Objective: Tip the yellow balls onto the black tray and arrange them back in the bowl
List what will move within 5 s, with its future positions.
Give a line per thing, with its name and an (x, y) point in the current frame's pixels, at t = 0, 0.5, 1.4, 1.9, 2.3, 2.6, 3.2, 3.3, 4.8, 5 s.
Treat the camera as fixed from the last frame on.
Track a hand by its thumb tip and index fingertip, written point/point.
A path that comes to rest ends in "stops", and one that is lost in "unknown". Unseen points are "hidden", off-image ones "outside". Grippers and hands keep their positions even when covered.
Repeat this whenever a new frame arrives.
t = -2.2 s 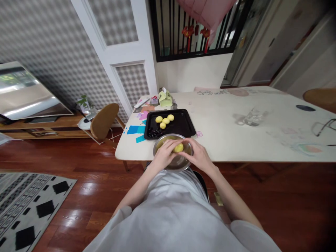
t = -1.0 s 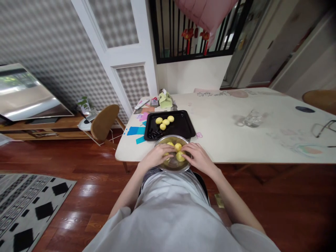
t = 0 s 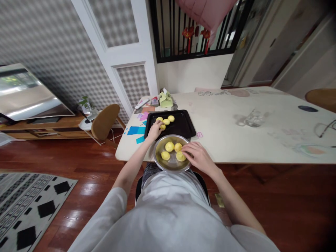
yellow ball: (163, 127) (170, 142) (172, 159) (168, 159) (169, 161) (174, 162) stops
yellow ball: (166, 122) (166, 122) (166, 122) (166, 122) (166, 122) (166, 122) (167, 123) (167, 123) (164, 148) (163, 148)
left hand: (163, 130)/(165, 125) (172, 145)/(170, 139) (165, 158)/(168, 153) (163, 154)/(167, 151) (166, 155)/(169, 150) (162, 135)/(165, 131) (165, 126)/(168, 121) (165, 126)/(168, 121) (165, 152)/(166, 147) (163, 152)/(165, 146)
right hand: (183, 152)/(179, 153) (182, 152)/(176, 143) (175, 162)/(171, 160) (168, 162)/(167, 158) (169, 163)/(169, 160) (174, 158)/(172, 157) (177, 159)/(175, 157) (177, 159)/(175, 158) (171, 150)/(167, 143) (170, 149)/(168, 145)

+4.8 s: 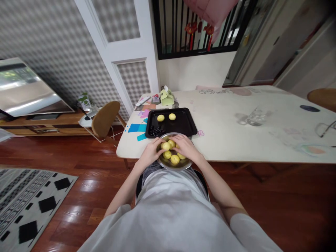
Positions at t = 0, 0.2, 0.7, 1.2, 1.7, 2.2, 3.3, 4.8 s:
yellow ball: (161, 118) (161, 118) (161, 118) (161, 118) (161, 118) (164, 118) (175, 150) (174, 151)
left hand: (166, 149)/(167, 144) (165, 149)/(167, 144) (164, 149)/(168, 145) (165, 148)/(168, 144) (161, 121)/(163, 114) (165, 122)/(167, 114) (174, 151)/(177, 148) (172, 150)/(176, 145)
right hand: (172, 148)/(168, 141) (171, 147)/(169, 142) (176, 145)/(171, 141) (185, 146)/(179, 143) (190, 145)/(181, 141) (190, 145)/(182, 143) (190, 146)/(181, 145) (173, 121)/(168, 115)

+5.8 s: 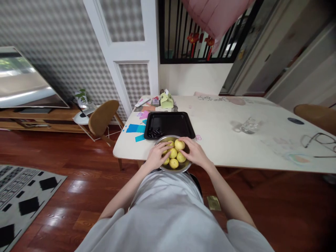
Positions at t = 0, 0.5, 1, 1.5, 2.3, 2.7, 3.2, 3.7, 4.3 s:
long dark grape: hidden hidden hidden hidden (154, 131) (168, 141) (170, 146) stops
left hand: (171, 152)/(175, 147) (170, 151)/(174, 146) (162, 145)/(166, 141) (150, 136)/(154, 132) (156, 132)/(158, 131) (166, 143)/(166, 142) (168, 147)/(168, 146) (168, 146)/(169, 145) (151, 130)/(155, 131)
right hand: (181, 149)/(177, 141) (180, 151)/(176, 141) (181, 152)/(178, 140) (189, 147)/(183, 144) (192, 148)/(184, 146) stops

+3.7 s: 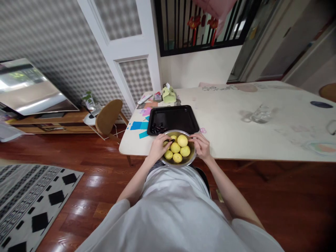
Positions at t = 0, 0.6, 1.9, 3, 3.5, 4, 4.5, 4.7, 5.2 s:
long dark grape: hidden hidden hidden hidden hidden hidden (157, 135) (170, 145) (173, 153)
left hand: (171, 142)/(172, 141) (154, 127)/(158, 127) (167, 144)/(170, 143) (154, 133)/(157, 133) (152, 130)/(155, 129) (152, 130)/(156, 130) (157, 134)/(160, 134) (165, 144)/(171, 146) (169, 151)/(174, 154)

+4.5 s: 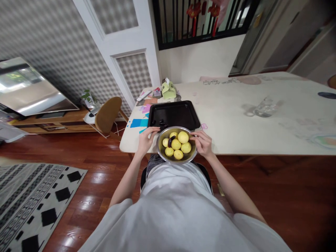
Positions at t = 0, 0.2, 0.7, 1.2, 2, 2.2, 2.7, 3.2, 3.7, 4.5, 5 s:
long dark grape: (157, 132) (170, 142) (174, 150) stops
long dark grape: hidden hidden hidden hidden hidden (154, 122) (171, 139) (180, 150) stops
left hand: (157, 131)/(160, 131) (165, 142)/(171, 143) (170, 148)/(175, 152) (155, 131)/(160, 131) (154, 124)/(157, 121) (155, 124)/(157, 120) (171, 142)/(175, 137) (180, 153)/(185, 148) (178, 151)/(183, 148) (155, 128)/(159, 126) (156, 128)/(160, 126)

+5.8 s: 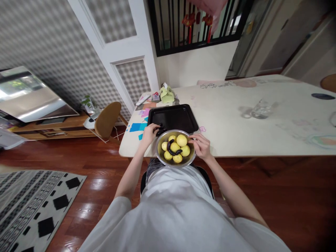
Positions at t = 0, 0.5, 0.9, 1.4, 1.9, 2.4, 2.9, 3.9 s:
long dark grape: (156, 129) (171, 138) (174, 139) (175, 140) (175, 140) (177, 142) stops
left hand: (158, 130)/(161, 128) (171, 139)/(173, 138) (176, 140)/(176, 136) (173, 142)/(176, 138) (175, 141)/(176, 139) (172, 139)/(175, 138) (152, 133)/(156, 131) (162, 131)/(160, 131)

